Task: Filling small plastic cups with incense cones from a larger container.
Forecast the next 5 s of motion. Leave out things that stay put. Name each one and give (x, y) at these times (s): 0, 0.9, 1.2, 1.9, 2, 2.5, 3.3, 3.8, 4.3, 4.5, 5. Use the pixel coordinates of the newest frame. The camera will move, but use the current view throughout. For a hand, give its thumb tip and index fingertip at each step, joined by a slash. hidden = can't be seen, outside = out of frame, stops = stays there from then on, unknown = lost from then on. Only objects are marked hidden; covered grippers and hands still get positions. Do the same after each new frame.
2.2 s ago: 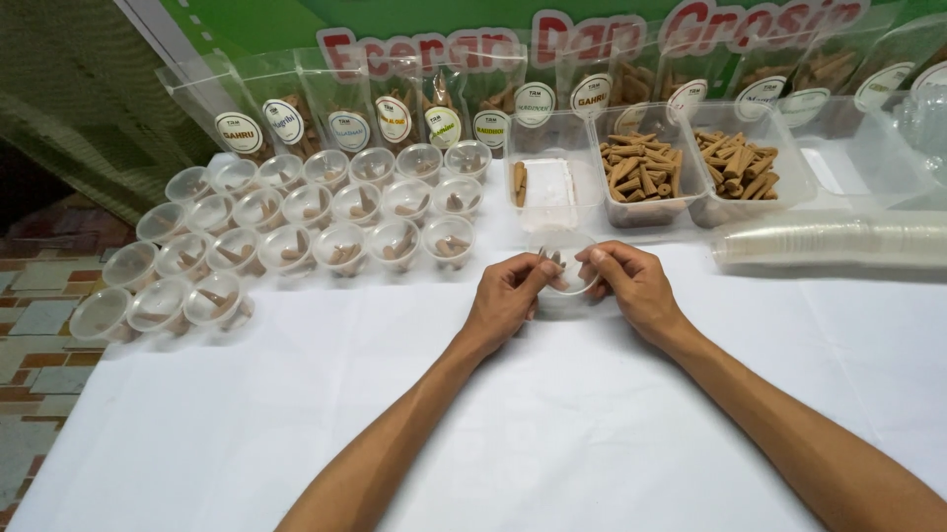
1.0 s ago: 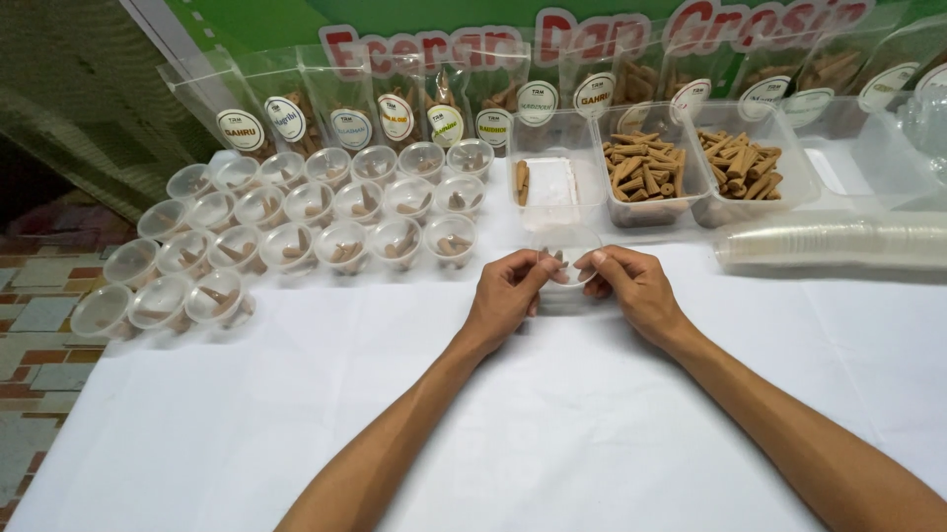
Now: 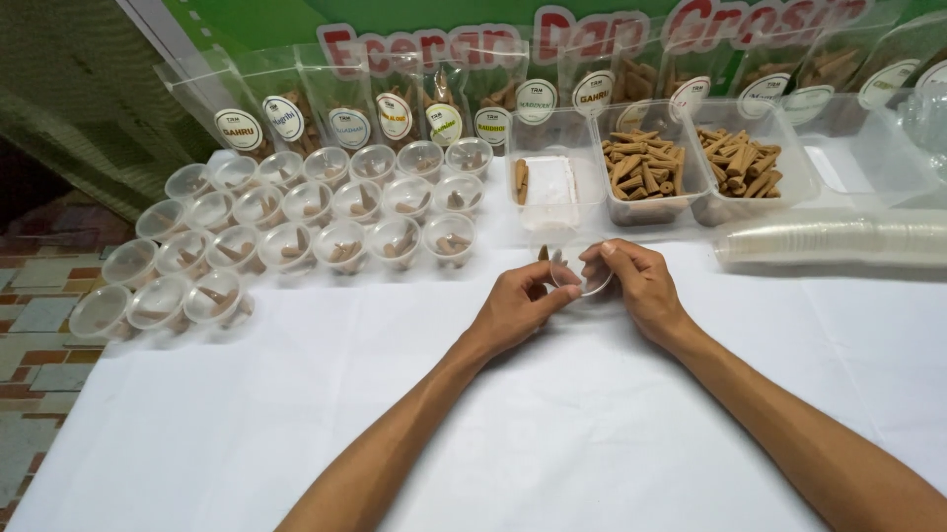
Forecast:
round clear plastic lid: (580, 267) (574, 269) (583, 276) (566, 260) (566, 261) (580, 277) (608, 234) (580, 243) (561, 250) (557, 250) (566, 249)
left hand: (578, 291)/(577, 285) (561, 266)/(565, 275) (567, 276)/(572, 284) (551, 256)/(558, 265) (553, 257)/(560, 267) (563, 269)/(569, 279) (566, 275)/(541, 254) (559, 280)/(547, 245) (561, 277)/(537, 232) (561, 277)/(539, 233) (561, 276)/(551, 238)
right hand: (604, 245)/(579, 257) (599, 248)/(577, 256) (598, 250)/(577, 261) (595, 253)/(574, 263) (596, 250)/(575, 261) (595, 251)/(573, 261) (638, 223)/(617, 210) (604, 239)/(592, 217) (572, 271)/(557, 246) (567, 272)/(554, 249) (578, 270)/(572, 229)

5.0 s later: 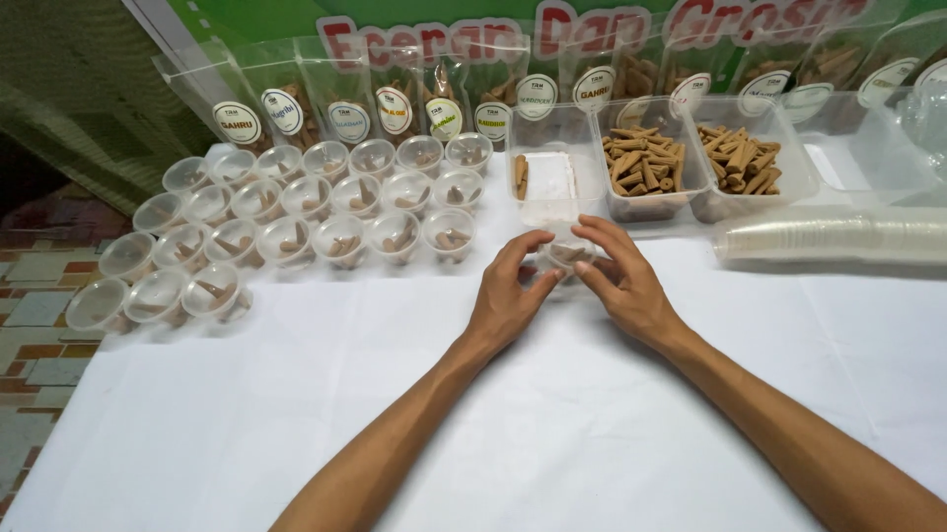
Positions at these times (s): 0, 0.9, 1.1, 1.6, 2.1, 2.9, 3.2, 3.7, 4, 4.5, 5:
left hand: (560, 272)/(551, 234) (564, 266)/(548, 232) (563, 265)/(550, 232) (557, 258)/(546, 226) (561, 259)/(548, 225) (562, 265)/(547, 223) (552, 256)/(535, 215) (572, 266)/(548, 225) stops
right hand: (577, 266)/(572, 226) (563, 278)/(568, 233) (565, 280)/(567, 234) (588, 254)/(568, 233) (566, 284)/(568, 234) (581, 262)/(560, 243) (577, 271)/(568, 230) (563, 282)/(564, 238) (568, 279)/(563, 249) (580, 264)/(568, 236) (564, 284)/(564, 235)

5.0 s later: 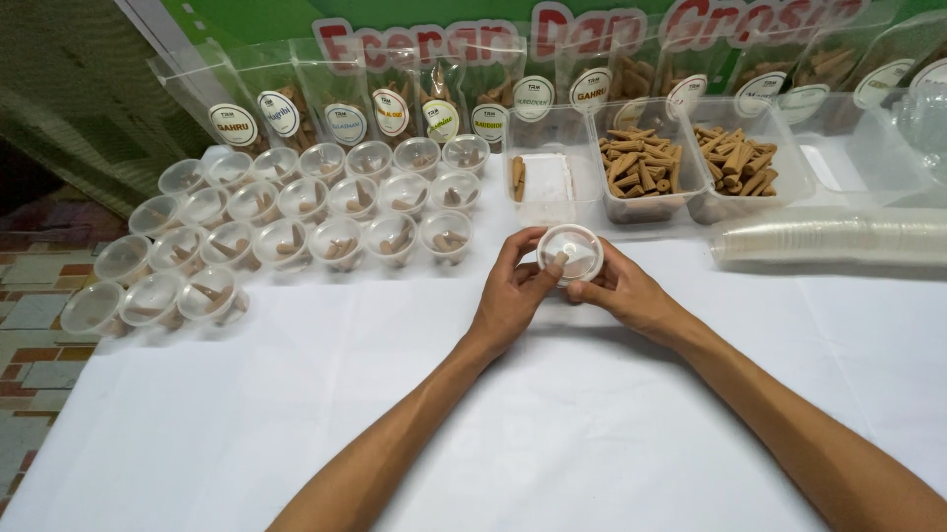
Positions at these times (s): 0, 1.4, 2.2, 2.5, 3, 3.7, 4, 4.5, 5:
left hand: (562, 264)/(544, 227) (571, 271)/(550, 228) (547, 263)/(541, 229) (541, 256)/(537, 234) (560, 268)/(549, 223) (540, 252)/(541, 231) (565, 271)/(549, 227) (553, 263)/(547, 224) (549, 259)/(541, 223)
right hand: (560, 286)/(560, 237) (561, 288)/(558, 240) (579, 266)/(564, 237) (572, 280)/(568, 234) (567, 286)/(559, 248) (574, 281)/(569, 239) (561, 291)/(556, 248) (584, 267)/(561, 248) (586, 250)/(574, 221)

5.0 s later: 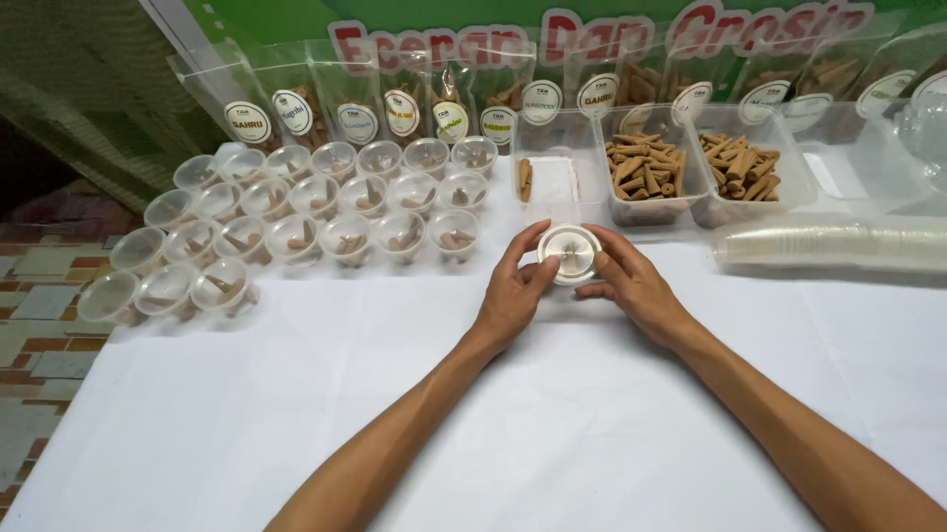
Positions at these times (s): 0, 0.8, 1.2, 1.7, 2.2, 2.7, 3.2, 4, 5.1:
clear plastic cup with incense cones: (568, 259) (400, 295) (316, 297) (287, 293) (277, 291) stops
round clear plastic lid: (568, 253) (397, 289) (313, 292) (283, 288) (272, 285) stops
left hand: (555, 257)/(548, 222) (401, 318)/(369, 270) (318, 314)/(285, 284) (290, 312)/(272, 296) (286, 314)/(265, 293) (287, 313)/(261, 292) (451, 316)/(444, 282) (754, 272)/(780, 224) (728, 268)/(750, 222)
right hand: (592, 249)/(580, 221) (419, 315)/(418, 265) (331, 306)/(331, 271) (324, 312)/(323, 282) (321, 319)/(305, 281) (322, 322)/(305, 281) (444, 321)/(441, 284) (773, 291)/(790, 245) (764, 296)/(785, 242)

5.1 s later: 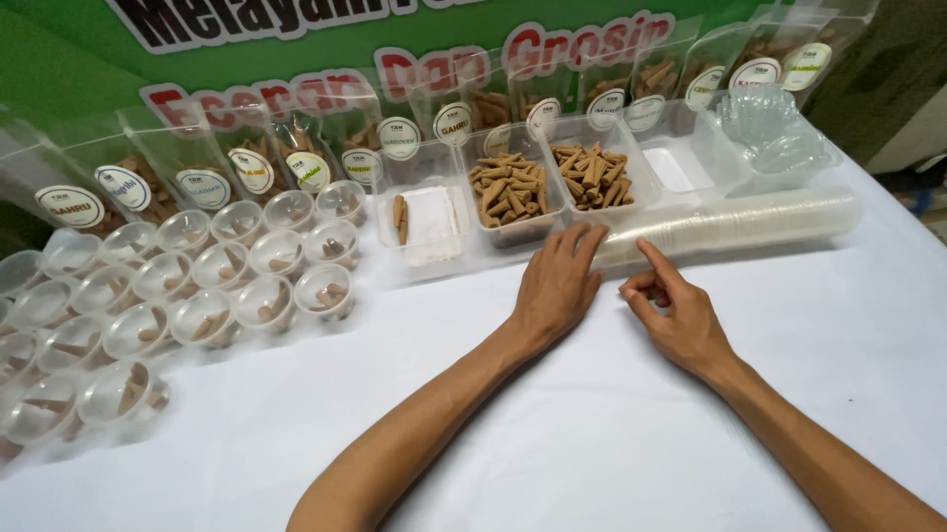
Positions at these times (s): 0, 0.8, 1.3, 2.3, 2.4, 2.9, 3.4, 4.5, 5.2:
small clear plastic cup: (601, 254) (463, 297) (426, 303) (420, 300) (419, 299) (419, 299) (420, 304) (420, 297) (422, 293)
left hand: (597, 274)/(604, 228) (463, 305)/(442, 251) (434, 311)/(403, 261) stops
right hand: (630, 295)/(638, 241) (495, 281)/(486, 269) (458, 287)/(450, 275) (400, 233)/(398, 216) (402, 233)/(398, 214) (391, 193)/(398, 189) (433, 290)/(427, 284) (418, 224)/(413, 219) (401, 218)/(401, 213)

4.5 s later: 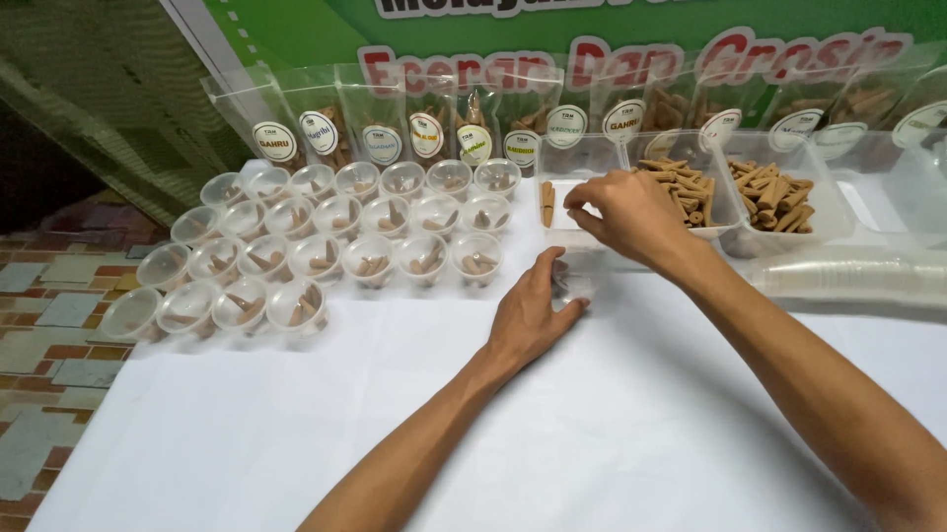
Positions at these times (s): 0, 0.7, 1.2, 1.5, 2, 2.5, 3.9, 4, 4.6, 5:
brown incense cone: (547, 211) (547, 209) (561, 193) (577, 255) (575, 278) (568, 273) stops
brown incense cone: (547, 194) (547, 194) (547, 194) (547, 194) (547, 194) (547, 194) (564, 180) (575, 186) (582, 275) (582, 279)
right hand: (581, 214)/(576, 208) (548, 206)/(547, 201) (564, 191)/(561, 184) (591, 250)/(582, 241) (588, 275)/(574, 265) (590, 248)/(579, 241) (565, 180)/(565, 175) (575, 187)/(571, 181) (585, 276)/(582, 267) (587, 273)/(586, 270)

